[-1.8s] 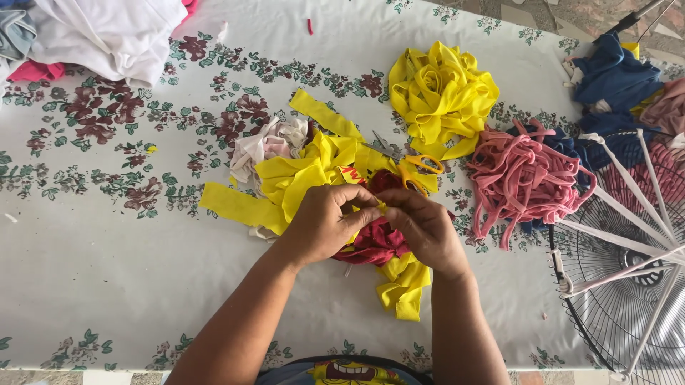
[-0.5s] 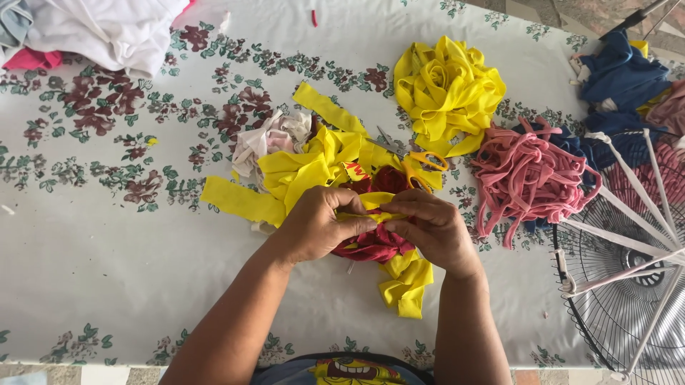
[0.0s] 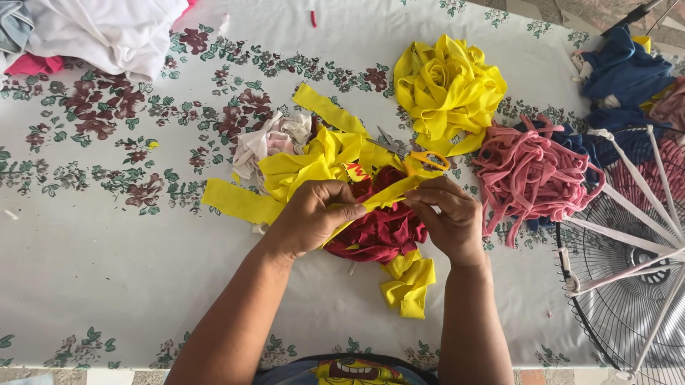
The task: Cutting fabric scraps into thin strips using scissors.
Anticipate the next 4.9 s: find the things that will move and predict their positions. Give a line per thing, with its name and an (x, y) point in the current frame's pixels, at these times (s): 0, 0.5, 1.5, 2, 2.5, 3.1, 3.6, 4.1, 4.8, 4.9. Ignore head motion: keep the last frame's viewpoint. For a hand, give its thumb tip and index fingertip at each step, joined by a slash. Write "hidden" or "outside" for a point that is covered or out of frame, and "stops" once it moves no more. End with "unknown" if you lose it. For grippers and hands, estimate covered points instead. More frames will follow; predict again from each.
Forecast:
plain yellow fabric strip: (364, 203) (349, 203) (400, 171) (417, 173) (377, 195) (462, 83) (454, 87) hidden hidden hidden
yellow fabric strip with printed lettering: (353, 156) (353, 156) (353, 156) (353, 156) (353, 156) (350, 163) (341, 157) (327, 152) (339, 175) (348, 178)
left hand: (360, 213)/(353, 219) (365, 215)/(368, 220) (347, 189)/(344, 205) (426, 213)/(413, 210) (385, 180)/(385, 173) (338, 182)/(328, 157) (318, 181)/(314, 179) (342, 168)/(343, 173) (342, 164)/(338, 182) (363, 181)/(357, 201)
right hand: (405, 199)/(409, 197) (366, 214)/(368, 207) (531, 137)/(536, 132) (475, 121)/(466, 122) (378, 206)/(363, 177) (501, 87)/(515, 73) (381, 134)/(376, 129) (358, 117)/(362, 115) (374, 213)/(376, 205) (383, 200)/(385, 189)

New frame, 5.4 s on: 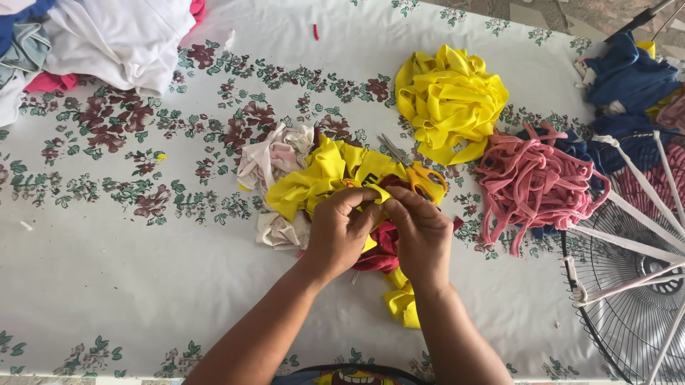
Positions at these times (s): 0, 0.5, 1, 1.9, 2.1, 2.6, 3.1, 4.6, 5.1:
yellow-handled scissors: (415, 171) (415, 171) (415, 171) (415, 171) (415, 171) (415, 171) (415, 171) (427, 213) (420, 211)
yellow fabric strip with printed lettering: (353, 182) (350, 182) (345, 176) (349, 184) (348, 184) (350, 184) (347, 184) (353, 200) (352, 195)
left hand: (381, 204)/(383, 202) (378, 201)/(377, 198) (378, 210)/(383, 180) (390, 216)/(391, 199) (390, 211)/(392, 206) (382, 208)/(384, 209) (381, 205)/(384, 204) (370, 202)/(369, 201) (376, 211)/(379, 207)
right hand: (390, 207)/(389, 198) (393, 202)/(392, 199) (388, 206)/(390, 197) (406, 204)/(413, 210) (404, 207)/(414, 204) (395, 207)/(412, 189) (384, 206)/(395, 189) (442, 252)/(415, 202) (448, 257)/(414, 212)

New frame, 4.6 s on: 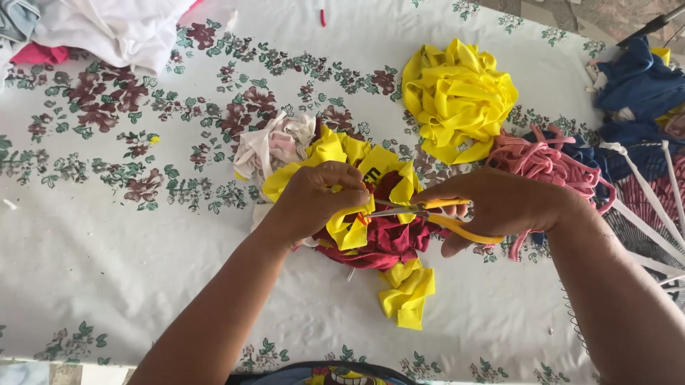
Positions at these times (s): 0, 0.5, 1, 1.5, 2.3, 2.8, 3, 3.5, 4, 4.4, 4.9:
yellow-handled scissors: (430, 213) (424, 211) (427, 212) (426, 212) (433, 175) (423, 182) (421, 186) (424, 194) (410, 206) (401, 214) (406, 217)
yellow fabric strip with printed lettering: (351, 192) (350, 187) (352, 187) (352, 188) (352, 181) (352, 179) (353, 179) (351, 177) (339, 174) stops
left hand: (368, 195)/(367, 194) (375, 205)/(377, 201) (371, 205)/(377, 196) (365, 195)/(370, 191) (370, 201)/(368, 183) (366, 199)/(367, 194) (364, 195)/(367, 193) (369, 200)/(376, 206) (367, 213)/(371, 204) (367, 212)/(372, 210) (361, 211)/(366, 208)
right hand: (439, 251)/(414, 197) (445, 256)/(413, 207) (443, 252)/(415, 212) (447, 254)/(422, 202) (389, 189)/(409, 173) (376, 202)/(397, 178) (375, 202)/(394, 185) (377, 210)/(396, 193) (376, 216)/(393, 202) stops

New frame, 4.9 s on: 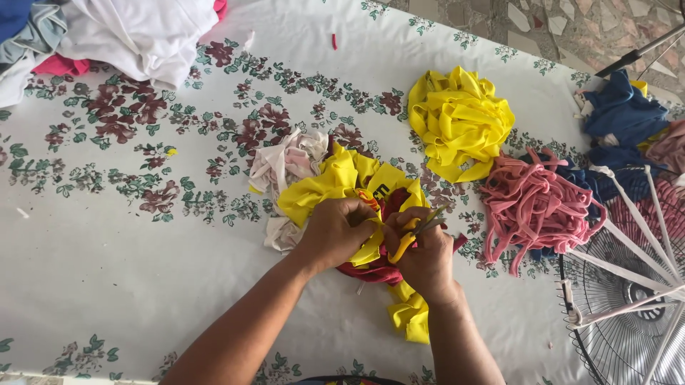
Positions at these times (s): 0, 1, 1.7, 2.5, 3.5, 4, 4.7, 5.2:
yellow-handled scissors: (414, 232) (418, 230) (454, 208) (379, 236) (496, 182) (472, 184) (470, 201) (477, 206)
yellow fabric strip with printed lettering: (353, 192) (351, 192) (355, 198) (338, 203) (368, 186) (366, 188) (362, 183) (371, 191)
left hand: (369, 226)/(374, 223) (387, 232)/(386, 228) (291, 149)/(285, 164) (287, 147)/(284, 152) (354, 194)/(344, 198) (373, 209)/(363, 214) (374, 216)/(361, 216) (374, 219)/(358, 220)
right hand: (389, 228)/(404, 219) (386, 229)/(401, 219) (424, 226)/(426, 209) (348, 246)/(363, 209) (438, 185)/(464, 174) (422, 188)/(445, 167) (434, 196)/(457, 179) (439, 197)/(465, 180)

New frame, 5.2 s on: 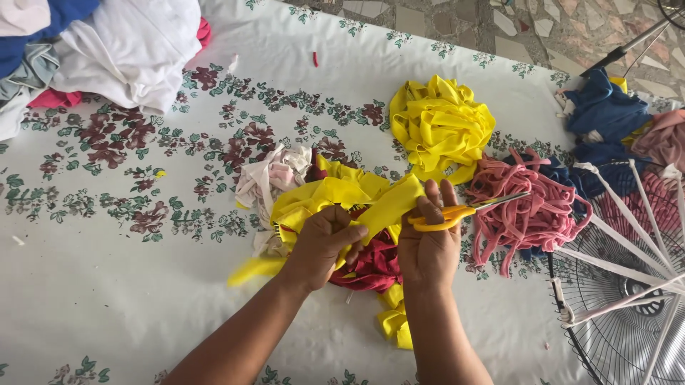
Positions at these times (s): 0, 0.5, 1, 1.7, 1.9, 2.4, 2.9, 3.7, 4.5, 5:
yellow-handled scissors: (462, 212) (387, 243) (409, 217) (385, 231) (381, 239) (376, 242) (371, 248) (405, 206) (405, 212) (404, 222)
yellow fabric strip with printed lettering: (359, 203) (338, 201) (346, 202) (342, 203) (340, 202) stops
left hand: (362, 230)/(347, 231) (350, 238)/(344, 234) (349, 233)/(339, 231) (353, 224)/(341, 227) (352, 222)/(340, 225) (345, 219)/(335, 220) (342, 218)/(331, 219) (347, 213)/(332, 219) (358, 231)/(343, 230) (354, 224)/(342, 227)
right hand: (425, 205)/(450, 188) (351, 232)/(373, 235) (363, 231)/(385, 220) (358, 229)/(372, 219) (357, 228)/(369, 225) (353, 228)/(363, 224) (353, 228)/(360, 228) (362, 219)/(383, 213) (365, 226)/(387, 213) (365, 229)/(384, 213)

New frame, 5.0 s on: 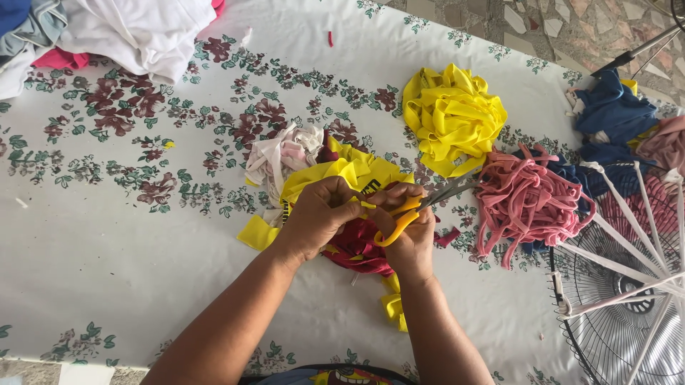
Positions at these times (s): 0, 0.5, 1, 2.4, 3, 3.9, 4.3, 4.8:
yellow-handled scissors: (415, 207) (415, 201) (392, 221) (410, 195) (434, 205) (374, 244) stops
left hand: (363, 207)/(350, 209) (362, 209)/(349, 209) (361, 210)/(344, 210) (374, 222)/(362, 229) (376, 213)/(360, 218) (354, 202)/(342, 203) stops
right hand: (375, 212)/(394, 198) (373, 208)/(394, 195) (359, 210)/(379, 202) (376, 212)/(382, 199) (384, 206)/(405, 199) (360, 264)/(354, 241) (358, 260)/(355, 258) (358, 259)/(361, 262)

